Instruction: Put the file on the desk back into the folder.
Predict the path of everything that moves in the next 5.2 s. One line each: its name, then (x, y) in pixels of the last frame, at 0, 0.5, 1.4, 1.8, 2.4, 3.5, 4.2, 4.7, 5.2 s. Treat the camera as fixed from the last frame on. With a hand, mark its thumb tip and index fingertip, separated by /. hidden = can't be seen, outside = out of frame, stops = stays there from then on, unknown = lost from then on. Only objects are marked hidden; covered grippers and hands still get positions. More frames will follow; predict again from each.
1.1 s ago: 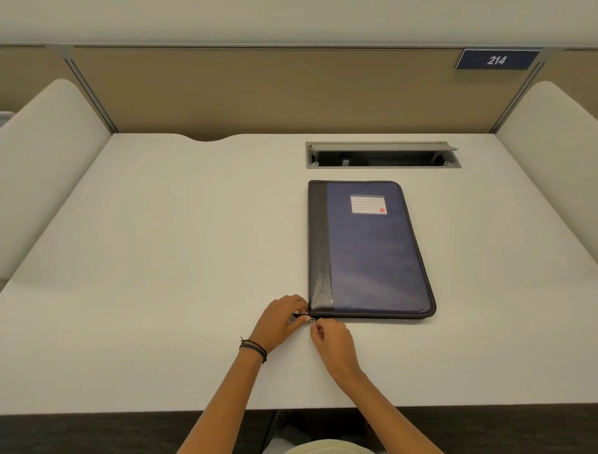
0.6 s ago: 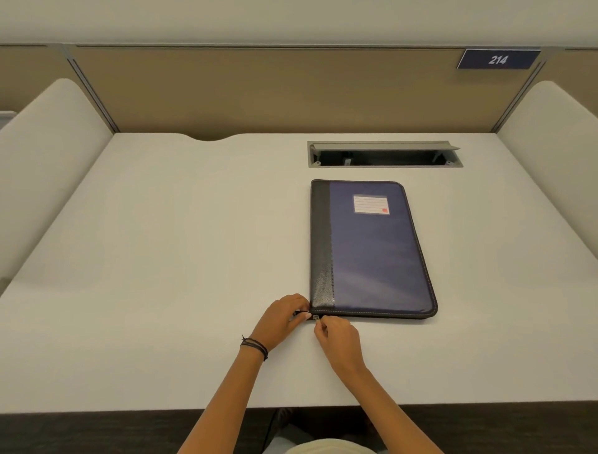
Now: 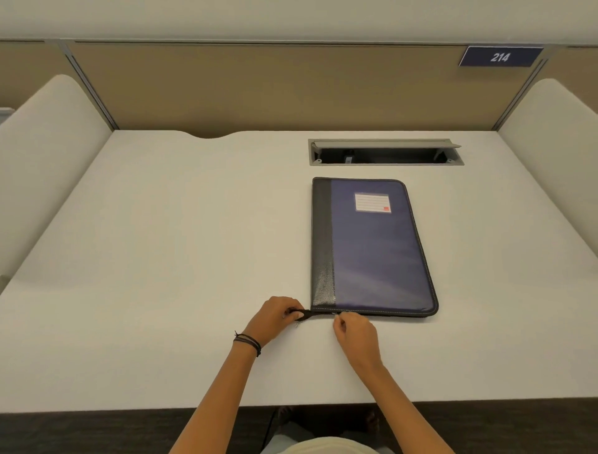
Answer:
blue zippered document folder: (369, 243) (364, 242) (343, 239) (341, 236) (323, 243) (308, 238) (308, 228) stops
left hand: (298, 311)/(301, 314) (290, 307)/(293, 311) (263, 263)/(269, 255) (377, 296)/(349, 266) (326, 324)/(323, 266) (270, 310)/(276, 256) (282, 306)/(285, 244) (323, 283)/(312, 238) (315, 258)/(307, 237)
right hand: (339, 319)/(339, 330) (396, 325)/(397, 334) (390, 301)/(388, 302) (375, 304)/(368, 304) (335, 321)/(337, 321) (348, 289)/(351, 282) (340, 278)/(342, 278) (326, 291)/(331, 285) (353, 279)/(358, 275)

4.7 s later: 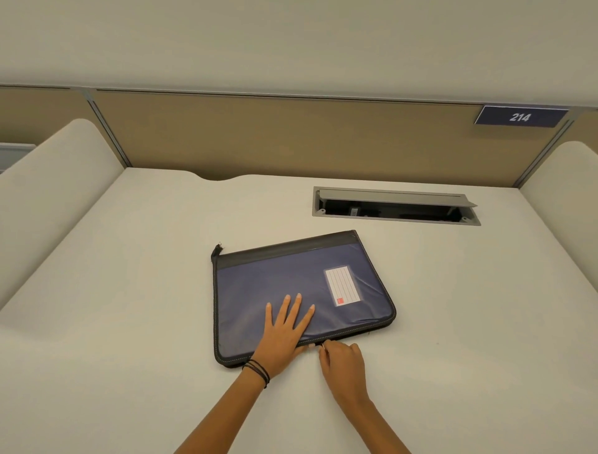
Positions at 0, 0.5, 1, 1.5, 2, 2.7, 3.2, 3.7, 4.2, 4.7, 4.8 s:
blue zippered document folder: (300, 293) (295, 295) (274, 297) (259, 293) (258, 297) (259, 296) (261, 292) (263, 298) (279, 309) stops
left hand: (311, 357)/(304, 302) (302, 329)/(298, 301) (260, 348)/(271, 315) (220, 367)/(230, 304) (286, 374)/(298, 333) (287, 370)/(297, 335) (290, 369)/(300, 333) (301, 389)/(317, 333) (356, 378)/(357, 340) (265, 267)/(261, 253) (261, 264)/(255, 253)
right hand: (314, 367)/(319, 362) (345, 355)/(350, 353) (372, 350)/(370, 359) (313, 367)/(311, 375) (316, 361)/(317, 370) (338, 316)/(343, 327) (350, 291)/(354, 299) (369, 305)/(366, 309) (373, 325)/(368, 310) (312, 371)/(310, 338) (316, 374)/(309, 340)

